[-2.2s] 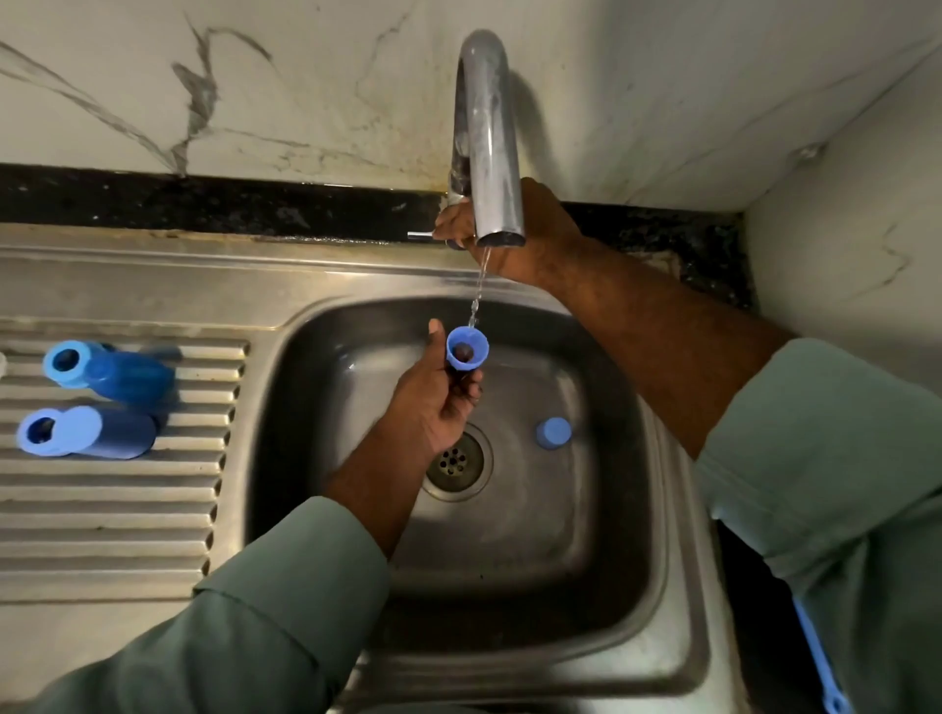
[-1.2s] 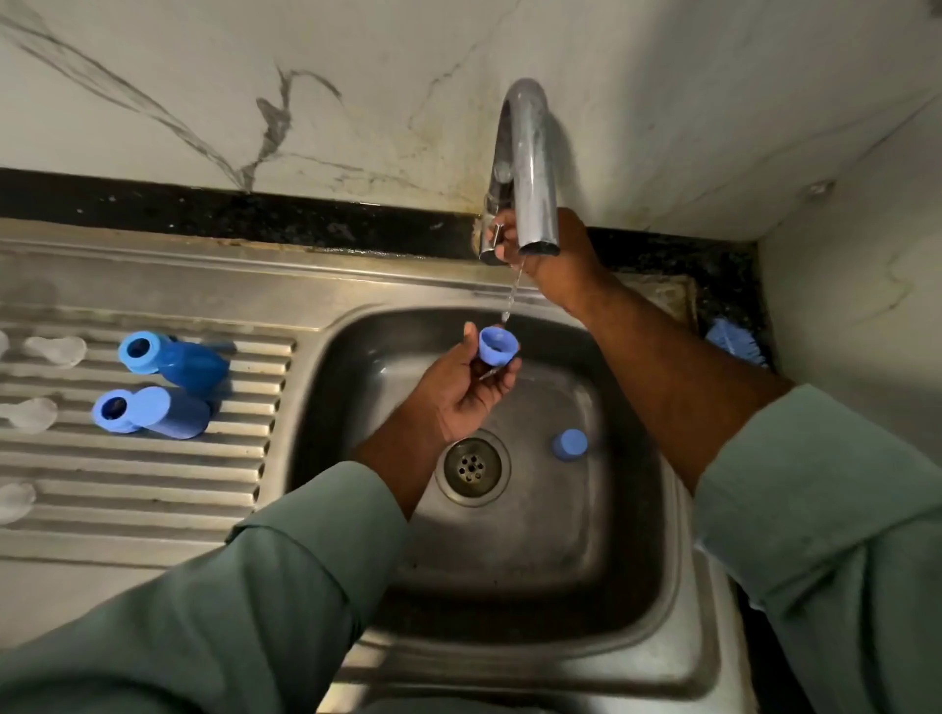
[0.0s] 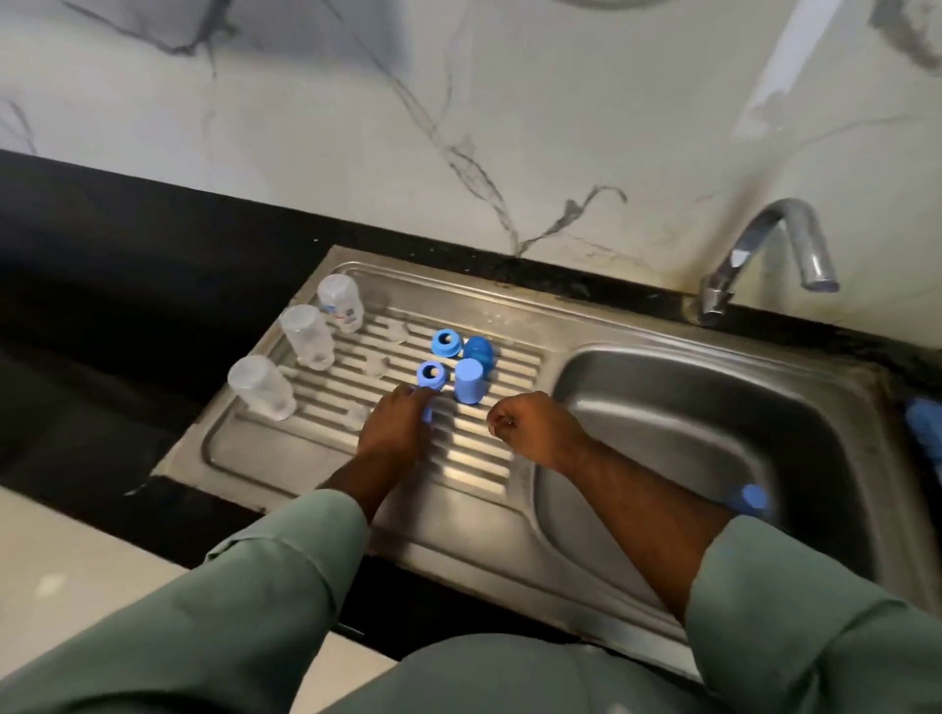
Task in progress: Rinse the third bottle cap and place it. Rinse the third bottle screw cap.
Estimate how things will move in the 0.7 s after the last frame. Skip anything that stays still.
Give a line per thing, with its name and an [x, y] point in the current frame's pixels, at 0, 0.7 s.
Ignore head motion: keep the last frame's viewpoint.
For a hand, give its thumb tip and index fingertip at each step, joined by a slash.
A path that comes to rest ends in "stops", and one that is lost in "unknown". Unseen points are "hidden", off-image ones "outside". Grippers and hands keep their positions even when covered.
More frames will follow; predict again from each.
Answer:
left hand: [424, 427]/[431, 406] [644, 472]/[636, 443]
right hand: [496, 426]/[490, 427] [652, 471]/[649, 479]

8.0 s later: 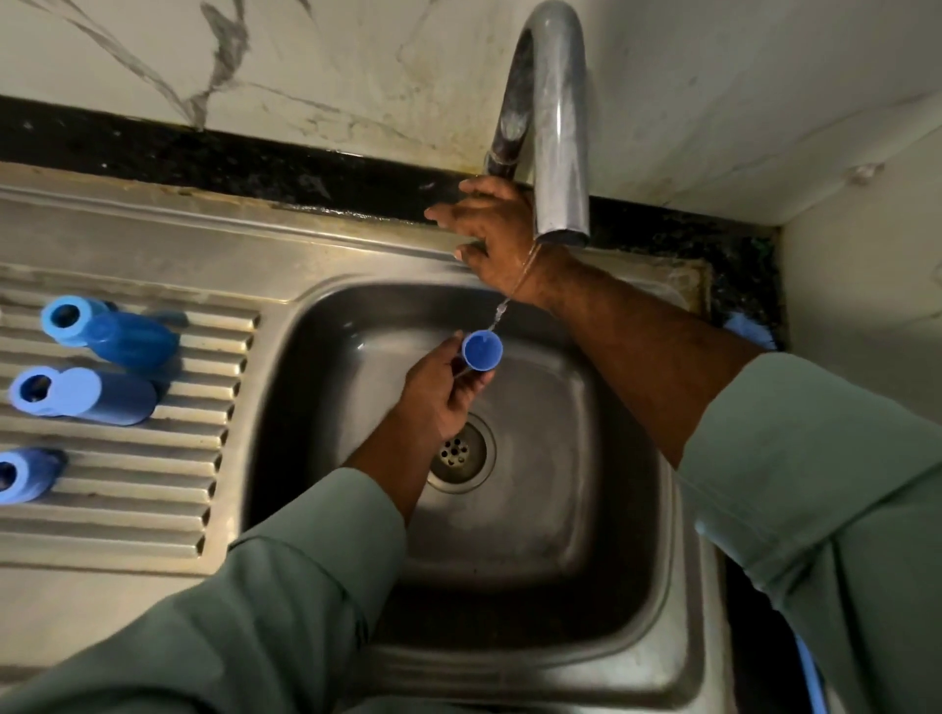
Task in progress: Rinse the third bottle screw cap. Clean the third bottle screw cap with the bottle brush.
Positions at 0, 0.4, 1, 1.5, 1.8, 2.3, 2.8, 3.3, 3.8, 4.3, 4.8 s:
periwinkle blue bottle cover cap: [481, 350] [489, 336] [497, 357] [514, 324] [582, 479] [610, 496] [261, 374] [165, 381] [71, 405] outside outside
blue and white bottle brush: [751, 334] [751, 334] [751, 334] [751, 334] [751, 334] [715, 363] [438, 349] [380, 330] [335, 326] [311, 318] [325, 282]
chrome tap lever: hidden hidden [510, 139] [503, 172] stops
left hand: [471, 342]/[481, 351] [469, 332]/[482, 339] [478, 343]/[490, 350] [523, 319]/[498, 285] [600, 475]/[617, 433] [633, 491]/[622, 470] [268, 349]/[269, 342] [163, 376]/[177, 337] [110, 349]/[97, 377] [12, 361]/outside [27, 316]/[81, 342]

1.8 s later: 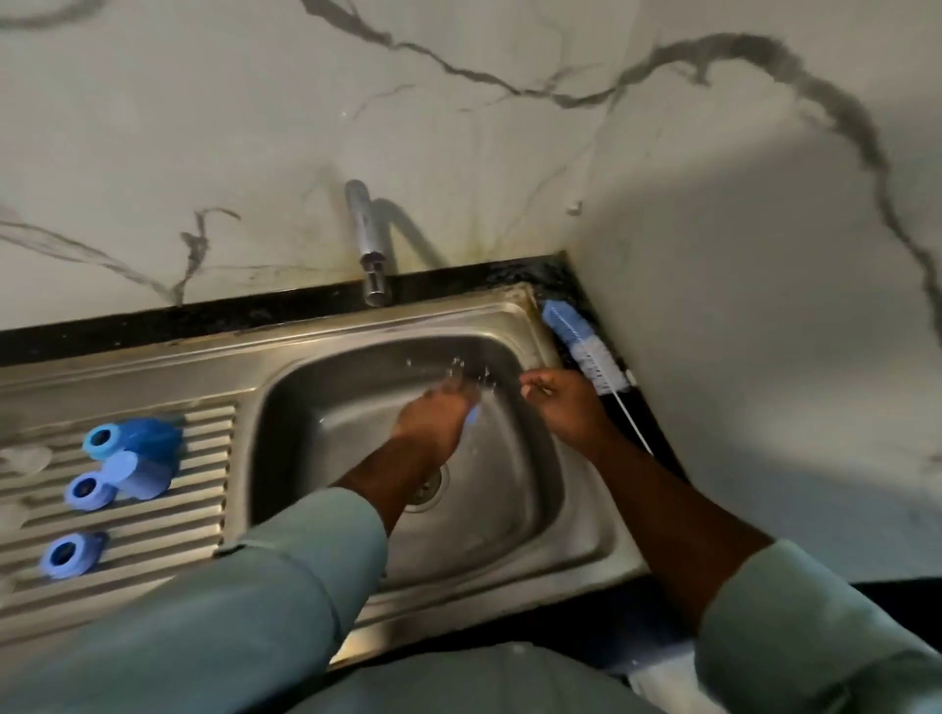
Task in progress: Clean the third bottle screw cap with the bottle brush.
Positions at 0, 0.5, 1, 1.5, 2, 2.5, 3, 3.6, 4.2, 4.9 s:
periwinkle blue bottle cover cap: [471, 414] [484, 410] [244, 387] [191, 393] [143, 412] [91, 403] [107, 399] [148, 390] [186, 386] [190, 396]
blue and white bottle brush: [592, 355] [583, 351] [375, 400] [327, 397] [293, 403] [274, 398] [279, 374] [281, 409] [297, 382] [325, 340]
left hand: [477, 403]/[482, 378] [495, 401]/[484, 391] [246, 365]/[246, 371] [193, 378]/[194, 375] [163, 374]/[157, 391] [125, 373]/[122, 392] [127, 358]/[151, 368] [143, 352]/[176, 369] [185, 361]/[212, 369] [171, 352]/[206, 363]
right hand: [524, 391]/[522, 383] [660, 467]/[654, 464] [515, 498]/[496, 482] [435, 472]/[419, 476] [402, 475]/[387, 457] [372, 455]/[368, 469] [425, 446]/[440, 475] [415, 471]/[457, 494] [416, 457]/[457, 480] [461, 459]/[436, 467]

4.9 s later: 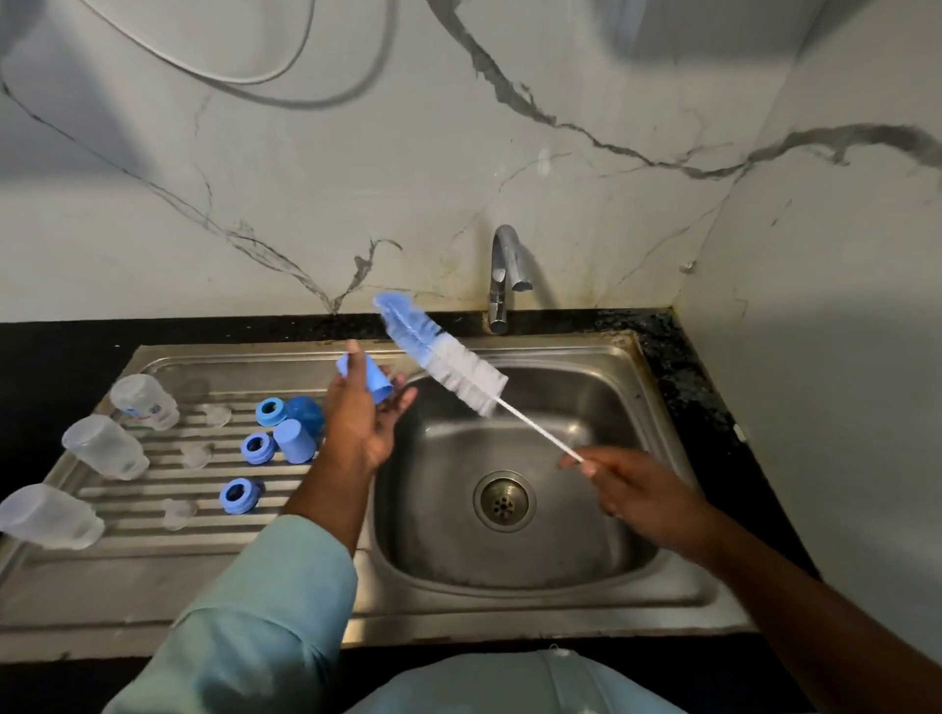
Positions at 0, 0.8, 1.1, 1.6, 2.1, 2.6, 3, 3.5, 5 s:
periwinkle blue bottle cover cap: [365, 377] [395, 390] [356, 368] [402, 369] [380, 365] [377, 355] [406, 373] [406, 382] [620, 420]
blue and white bottle brush: [446, 358] [387, 351] [373, 337] [403, 318] [395, 333] [401, 332] [428, 344] [416, 357] [711, 380]
left hand: [363, 340]/[378, 354] [376, 363]/[404, 364] [375, 343]/[384, 351] [374, 349]/[411, 351] [392, 344]/[403, 351] [378, 321]/[404, 335] [387, 348]/[412, 352] [385, 357]/[402, 371] [610, 396]/[612, 409]
right hand: [587, 464]/[564, 467] [489, 490]/[481, 508] [484, 491]/[474, 509] [491, 475]/[475, 494] [488, 498]/[473, 519] [489, 496]/[475, 517] [504, 501]/[488, 522] [499, 509]/[504, 539] [713, 496]/[718, 475]

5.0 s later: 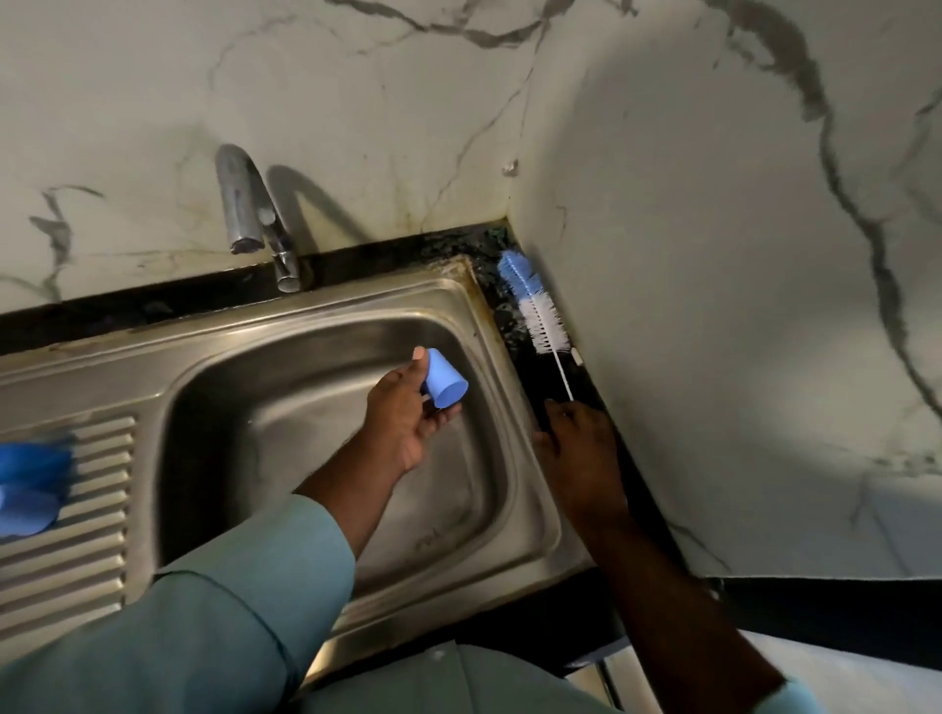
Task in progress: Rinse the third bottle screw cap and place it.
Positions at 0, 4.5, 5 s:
periwinkle blue bottle cover cap: [443, 378] [324, 362] [324, 341]
blue and white bottle brush: [537, 309] [522, 285] [522, 285]
left hand: [426, 354]/[434, 366] [330, 366]/[315, 354] [313, 369]/[331, 349]

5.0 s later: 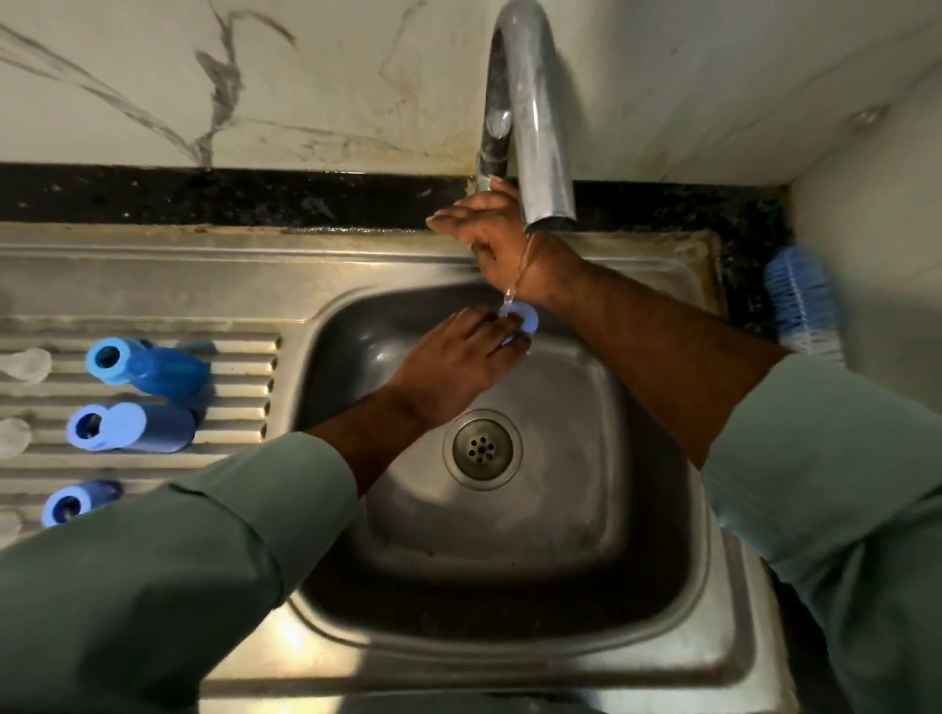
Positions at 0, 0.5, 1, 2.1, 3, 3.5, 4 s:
periwinkle blue bottle cover cap: [518, 319] [502, 319] [502, 309] [459, 424] [150, 519] [148, 508] [148, 508]
chrome tap lever: hidden [498, 134] [497, 133] [495, 168] stops
left hand: [492, 348]/[518, 327] [473, 352]/[475, 309] [477, 326]/[505, 331] [470, 407]/[481, 371] [107, 560]/[123, 487] outside outside

